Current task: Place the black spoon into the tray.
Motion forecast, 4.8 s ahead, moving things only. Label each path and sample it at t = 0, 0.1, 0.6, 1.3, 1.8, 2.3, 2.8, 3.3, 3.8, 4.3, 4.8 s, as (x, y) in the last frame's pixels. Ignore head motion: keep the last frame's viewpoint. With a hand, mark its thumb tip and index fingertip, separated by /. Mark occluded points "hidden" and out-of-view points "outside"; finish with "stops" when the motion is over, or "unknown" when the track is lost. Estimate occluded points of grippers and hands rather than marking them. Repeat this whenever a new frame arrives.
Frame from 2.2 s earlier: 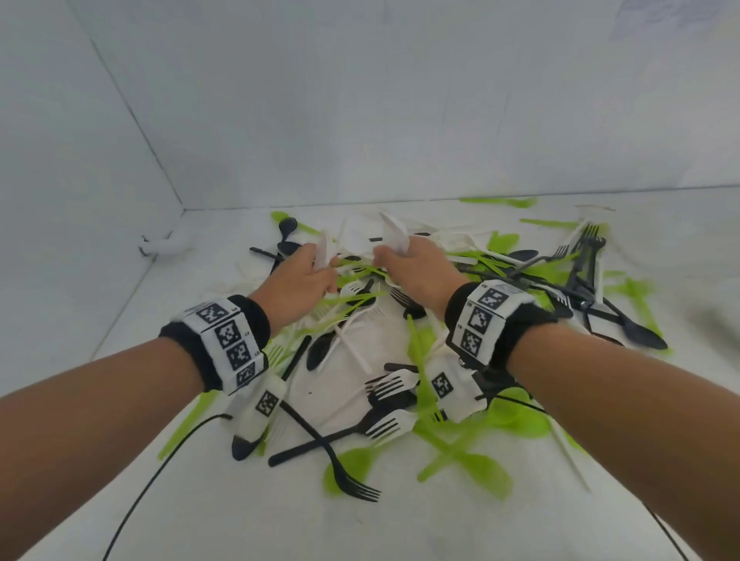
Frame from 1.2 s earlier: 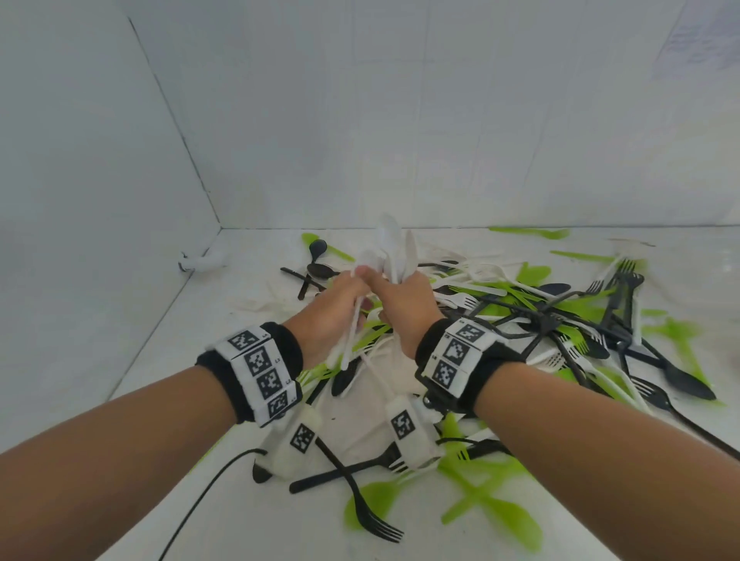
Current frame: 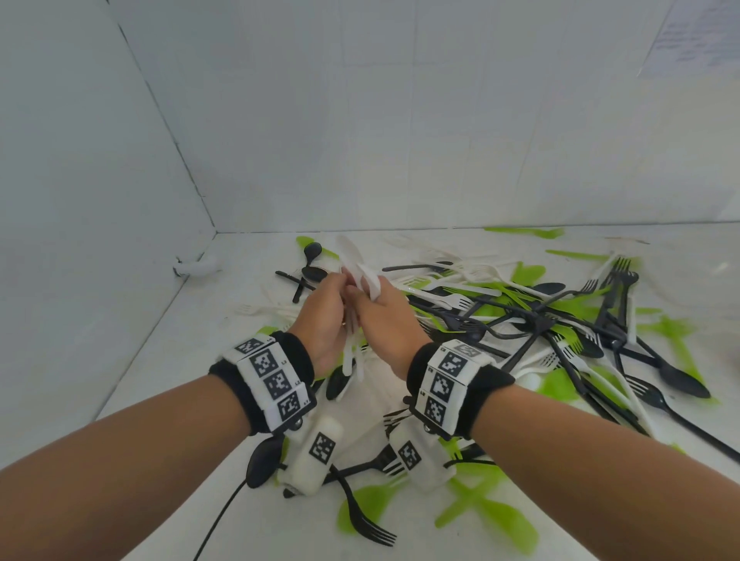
stack of white plastic spoons: (353, 295) (352, 295) (278, 320) (242, 293) (266, 302) (246, 278) (252, 277) (238, 262) (233, 264) (249, 308) (240, 387)
small bunch of white plastic spoons: (362, 268) (362, 266) (329, 273) hidden hidden hidden hidden hidden hidden hidden hidden
white plastic spoon: hidden hidden hidden hidden hidden (323, 262) (323, 263) (282, 265) (282, 267) hidden hidden
black plastic spoon: hidden hidden hidden hidden hidden hidden hidden (286, 267) (285, 284) (305, 313) hidden
left hand: (349, 279)/(377, 283) (346, 281)/(372, 282) (276, 288)/(280, 290) (250, 278)/(252, 285) (268, 288)/(270, 285) (248, 276)/(248, 267) (255, 280)/(256, 270) (264, 248)/(254, 260) (260, 258)/(261, 259) (261, 326)/(255, 309) (251, 440)/(243, 389)
right hand: (350, 284)/(338, 289) (350, 283)/(334, 283) (324, 286)/(328, 290) (307, 272)/(306, 281) (273, 296)/(268, 311) (333, 268)/(344, 279) (336, 274)/(335, 270) (278, 263)/(283, 262) (278, 272)/(284, 277) (316, 289)/(322, 278) (326, 307)/(333, 307)

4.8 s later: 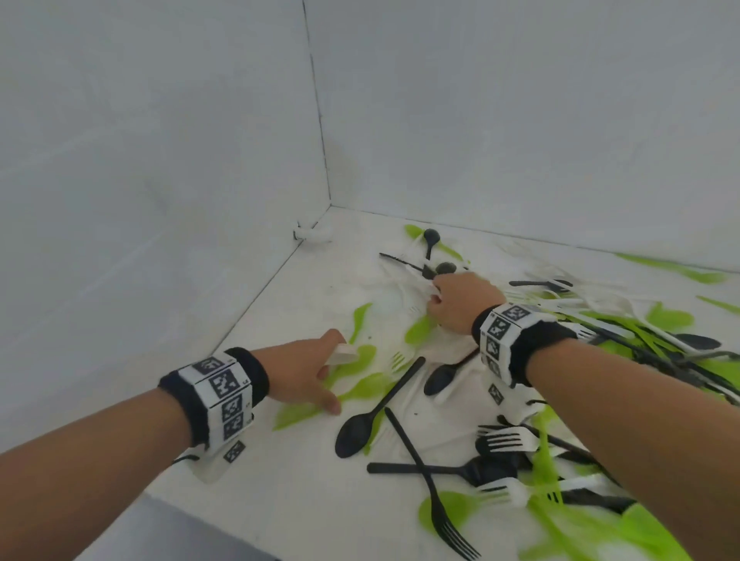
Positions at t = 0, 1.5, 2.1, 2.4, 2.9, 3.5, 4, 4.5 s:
stack of white plastic spoons: (341, 355) (434, 280) (438, 306) (452, 318) (490, 311) (495, 299) (622, 298) outside
left hand: (344, 406)/(342, 357) (437, 291)/(439, 281) (445, 318)/(448, 304) (449, 327)/(456, 319) (508, 347)/(507, 293) (518, 335)/(501, 281) (634, 275)/(647, 271) (678, 453)/(668, 436)
right hand: (432, 299)/(438, 301) (494, 327)/(489, 309) (516, 343)/(506, 323) (512, 321)/(505, 326) (513, 329)/(522, 294) (577, 353)/(581, 316) (620, 322)/(618, 303) outside

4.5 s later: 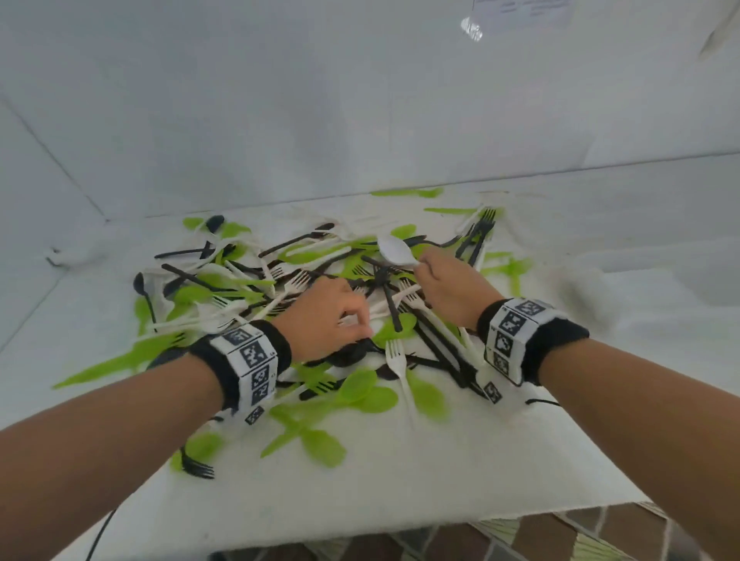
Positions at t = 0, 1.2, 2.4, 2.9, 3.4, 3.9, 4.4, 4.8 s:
stack of white plastic spoons: (400, 253) (451, 223) (427, 254) (560, 265) (557, 289) (559, 309) stops
left hand: (372, 328)/(367, 319) (376, 239)/(371, 237) (446, 253)/(444, 249) (639, 274)/(621, 246) (632, 321)/(605, 281) (636, 318)/(620, 290) (639, 315)/(620, 289) (642, 311)/(639, 291)
right hand: (419, 262)/(424, 278) (470, 233)/(459, 234) (470, 261)/(458, 251) (654, 257)/(636, 253) (671, 282)/(673, 288) (689, 302)/(666, 297) (678, 312)/(670, 315) (660, 312)/(667, 318)

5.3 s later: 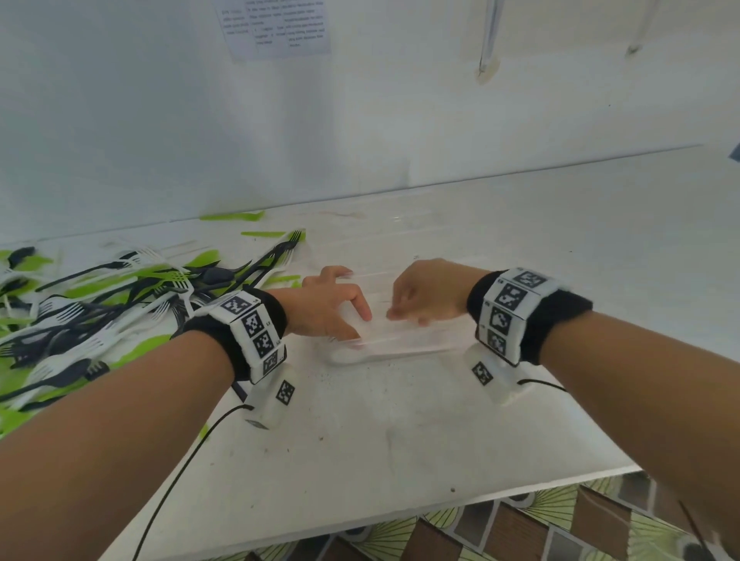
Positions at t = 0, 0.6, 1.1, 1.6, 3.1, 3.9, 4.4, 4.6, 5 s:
bunch of white plastic forks: hidden hidden hidden (176, 328) (84, 373) (0, 382) outside outside outside
bunch of white plastic forks: hidden hidden hidden hidden (223, 253) (89, 290) outside outside outside
left hand: (360, 346)/(369, 322) (368, 325)/(374, 301) (217, 310)/(190, 264) (180, 348)/(160, 354) (108, 378)/(73, 392) outside outside outside outside
right hand: (386, 314)/(400, 318) (414, 309)/(439, 305) (238, 284)/(272, 258) (190, 324)/(207, 327) (210, 272)/(231, 267) (110, 308)/(113, 321) outside outside outside

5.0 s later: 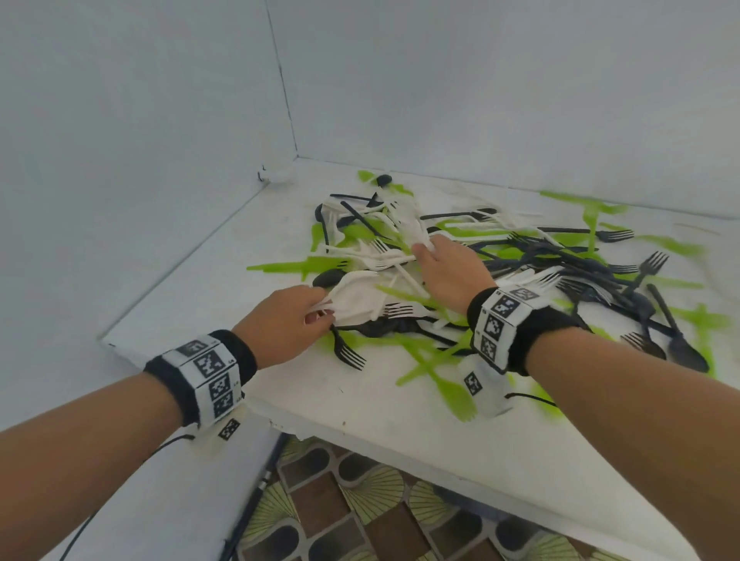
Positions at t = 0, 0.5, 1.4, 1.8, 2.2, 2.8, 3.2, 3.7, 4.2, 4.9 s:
bunch of white plastic forks: (345, 298) (396, 277) (339, 277) (394, 290) (390, 252) (368, 233) (362, 239) (329, 257) (351, 295) (425, 270)
bunch of white plastic forks: (413, 229) (436, 236) (408, 255) (469, 185) (433, 275) (436, 233) (440, 182) (405, 207) (408, 205) (496, 189)
left hand: (333, 312)/(316, 319) (385, 292)/(376, 290) (324, 294)/(316, 301) (379, 308)/(362, 310) (384, 271)/(371, 274) (359, 255)/(355, 264) (355, 260)/(350, 268) (322, 276)/(314, 285) (328, 284)/(360, 277) (402, 263)/(409, 258)
right hand: (416, 242)/(427, 263) (441, 253)/(445, 261) (421, 276)/(432, 285) (460, 211)/(474, 209) (445, 308)/(456, 301) (444, 254)/(444, 255) (422, 214)/(406, 224) (396, 221)/(408, 217) (395, 215)/(401, 225) (482, 212)/(485, 221)

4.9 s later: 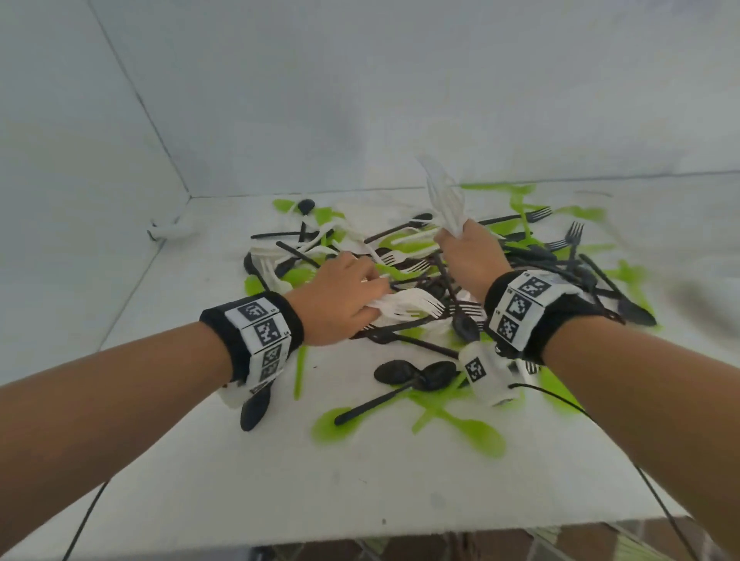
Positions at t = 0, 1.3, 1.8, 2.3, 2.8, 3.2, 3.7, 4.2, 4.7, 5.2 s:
bunch of white plastic forks: (402, 305) (538, 295) (574, 330) (504, 229) (468, 241) (459, 243) (441, 253) (436, 265) (432, 246) (446, 236)
bunch of white plastic forks: (446, 202) (580, 237) (652, 246) (588, 228) (524, 235) (500, 248) (508, 252) (514, 262) (515, 258) (497, 257)
left hand: (378, 306)/(378, 295) (508, 302)/(499, 300) (532, 322)/(551, 313) (520, 249)/(522, 250) (491, 253)/(494, 256) (476, 267)/(485, 271) (452, 265)/(453, 261) (454, 272)/(455, 273) (443, 262)/(442, 270) (449, 257)/(462, 261)
right hand: (440, 229)/(442, 236) (570, 261)/(582, 256) (627, 260)/(618, 269) (560, 235)/(553, 250) (501, 233)/(489, 248) (473, 248)/(459, 260) (489, 242)/(487, 262) (501, 239)/(491, 257) (507, 232)/(495, 254) (491, 242)/(480, 253)

